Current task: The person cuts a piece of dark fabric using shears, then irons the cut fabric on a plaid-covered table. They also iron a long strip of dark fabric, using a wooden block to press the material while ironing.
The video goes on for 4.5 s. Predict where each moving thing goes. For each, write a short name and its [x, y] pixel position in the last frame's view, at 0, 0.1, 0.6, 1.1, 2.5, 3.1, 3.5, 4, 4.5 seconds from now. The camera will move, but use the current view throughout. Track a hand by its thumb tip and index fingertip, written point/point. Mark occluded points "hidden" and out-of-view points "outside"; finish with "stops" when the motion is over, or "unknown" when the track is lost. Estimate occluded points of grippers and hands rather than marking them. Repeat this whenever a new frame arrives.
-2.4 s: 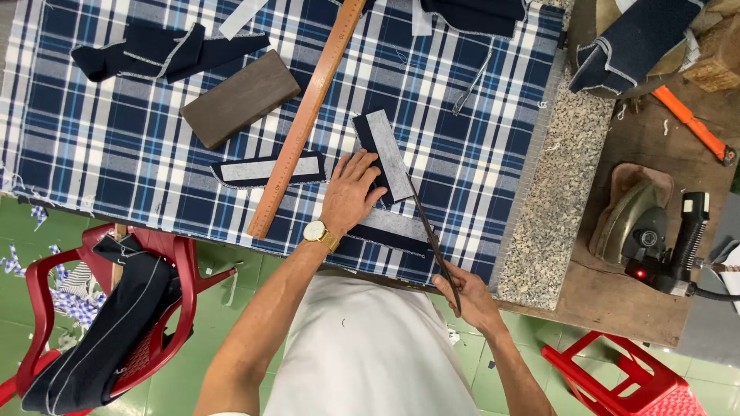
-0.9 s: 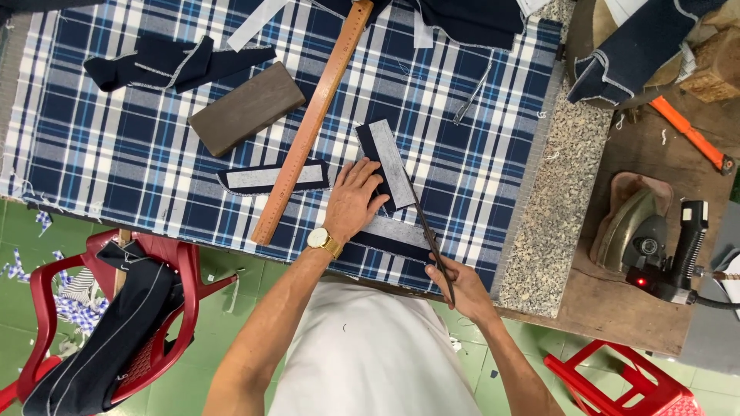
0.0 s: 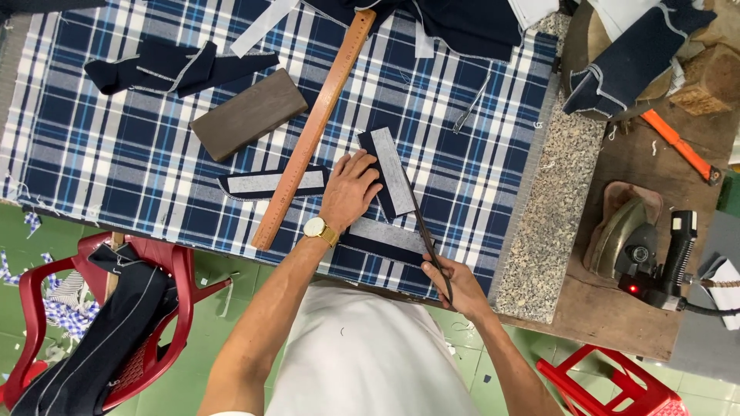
large metal shears: [425, 237] [424, 233] [422, 229] [420, 220] [414, 197] [445, 203] [506, 195] [432, 211] [420, 198]
right hand: [423, 266]/[424, 261] [422, 261]/[423, 258] [419, 261]/[421, 254] [416, 244]/[417, 245] [406, 227]/[411, 222] [437, 232]/[439, 235] [486, 224]/[498, 223] [440, 239]/[444, 238] [414, 218]/[422, 210]

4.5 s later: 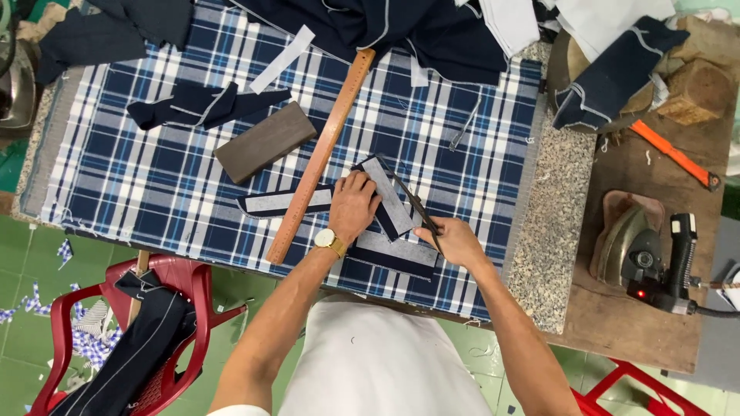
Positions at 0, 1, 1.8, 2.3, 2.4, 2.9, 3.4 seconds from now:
large metal shears: [421, 213] [494, 199] stops
navy fabric strip with white interfacing: [384, 198] [381, 200] [381, 200] [381, 200] [381, 200] [377, 213] [376, 227]
navy fabric strip with white interfacing: [395, 254] [395, 254] [392, 258] [379, 190] [379, 190] [383, 211] [383, 228]
navy fabric strip with white interfacing: [284, 201] [284, 201] [284, 201] [288, 200] [287, 199] [306, 199] [377, 228]
long wooden ruler: [321, 156] [321, 156] [323, 140] [314, 145] stops
left hand: [381, 197]/[373, 191] [329, 283]/[336, 279] [272, 233]/[267, 215] [280, 209]/[276, 187] [280, 208]/[279, 191] [310, 192]/[312, 194] [367, 228]/[372, 227]
right hand: [415, 229]/[424, 223] [488, 244]/[501, 222] [393, 269]/[396, 260] [370, 202]/[388, 181] [370, 204]/[393, 179] [371, 204]/[377, 197] [409, 214]/[403, 210]

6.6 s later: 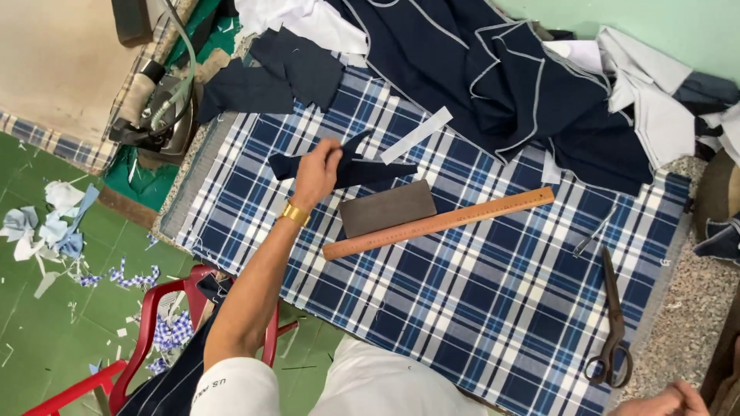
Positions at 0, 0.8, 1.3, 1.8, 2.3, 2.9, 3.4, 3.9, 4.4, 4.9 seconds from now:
large metal shears: [614, 320] [614, 320] [614, 320] [614, 320] [614, 320] [614, 320] [614, 320] [614, 320] [617, 292] [629, 289]
long wooden ruler: [438, 223] [438, 223] [438, 223] [438, 223] [438, 223] [438, 223] [434, 217] [412, 210] [330, 147] [328, 147]
brown wooden pressing block: [387, 209] [387, 209] [387, 209] [387, 209] [387, 209] [387, 209] [389, 205] [370, 187] [297, 122] [292, 110]
bunch of small navy fabric pieces with stitched edges: [338, 168] [330, 163] [305, 167] [500, 290] outside outside hidden hidden hidden hidden
thin metal tweezers: [595, 232] [595, 232] [595, 232] [595, 232] [595, 232] [595, 232] [595, 232] [595, 232] [596, 214] [599, 204]
left hand: [338, 151]/[340, 150] [356, 162]/[360, 162] [303, 172]/[292, 164] [518, 313]/[521, 287] outside [572, 360]/[570, 341] [441, 261]/[417, 224] [397, 219]/[395, 183] [324, 154]/[323, 122] [395, 127]/[387, 121]
right hand: [686, 392]/[677, 385] [574, 323]/[566, 317] [539, 327]/[532, 319] [510, 316]/[498, 299] outside outside outside [550, 259]/[584, 250] [597, 244]/[607, 232] [590, 226]/[597, 220]

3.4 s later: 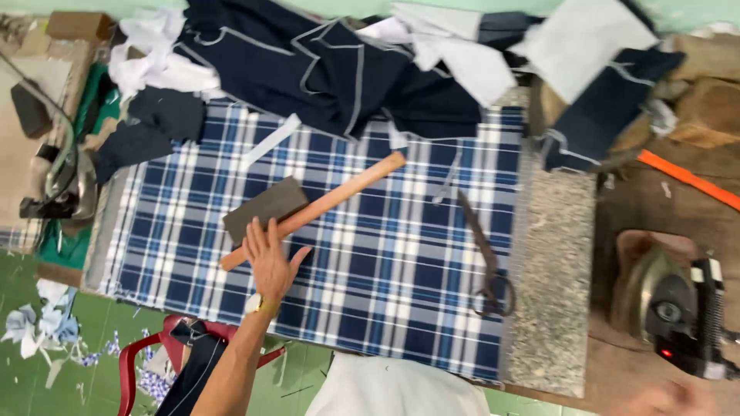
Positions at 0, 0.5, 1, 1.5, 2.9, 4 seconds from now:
large metal shears: [487, 255] [487, 255] [483, 232] [489, 226] [487, 192] [480, 201]
long wooden ruler: [313, 210] [292, 210] [209, 174] [208, 172] [155, 161] [155, 161]
brown wooden pressing block: [265, 210] [235, 198] [152, 158] [129, 142] stops
long navy trouser panel with chalk marks: [306, 72] [306, 72] [306, 72] [306, 72] [274, 62] [112, 57]
thin metal tweezers: [449, 177] [449, 177] [446, 168] [446, 158] stops
left hand: [311, 246]/[274, 219] [271, 221]/[257, 190] [202, 182]/[192, 155] [262, 142]/[256, 139] [202, 86]/[210, 108] [0, 50]/outside
right hand: [651, 377]/[678, 371] [406, 219]/[432, 202] [451, 194]/[456, 181] [446, 180]/[448, 173] [481, 197]/[496, 183] [452, 278]/[453, 264]

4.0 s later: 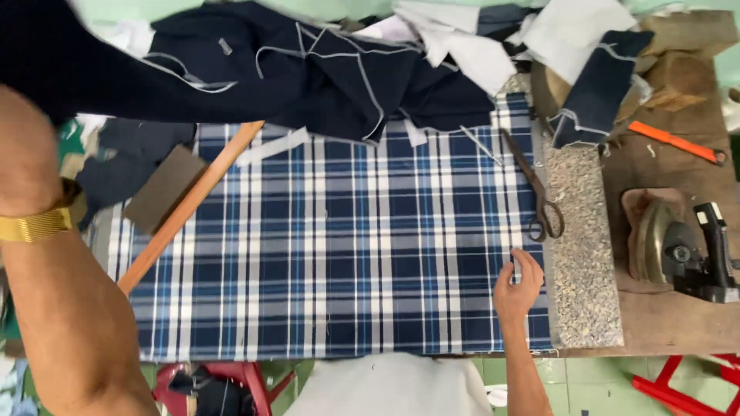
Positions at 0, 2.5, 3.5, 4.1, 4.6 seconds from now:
long navy trouser panel with chalk marks: [150, 81] [521, 231] [396, 269] [379, 265] [303, 171]
left hand: [47, 82]/[28, 113] [337, 194]/[341, 179] [336, 304]/[329, 266] [363, 228]/[362, 233] outside

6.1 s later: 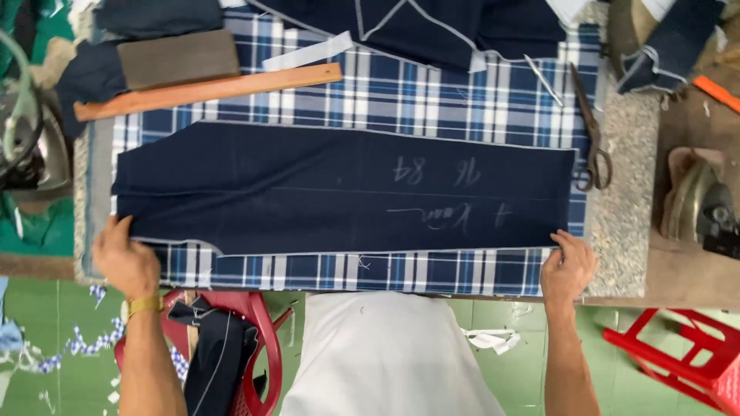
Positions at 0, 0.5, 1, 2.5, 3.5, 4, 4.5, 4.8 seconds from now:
steam iron with black handle and red light: [705, 211] [705, 211] [705, 211] [705, 211] [705, 211] outside [725, 209] [712, 246]
left hand: [128, 248]/[129, 216] [124, 245]/[122, 219] [275, 152]/[255, 128] [219, 144]/[195, 132] [342, 201]/[337, 169] [350, 202]/[339, 170] unknown
right hand: [564, 252]/[552, 237] [573, 263]/[560, 247] [484, 177]/[513, 156] [530, 205]/[559, 200] [537, 229]/[562, 213] outside outside [730, 205]/outside

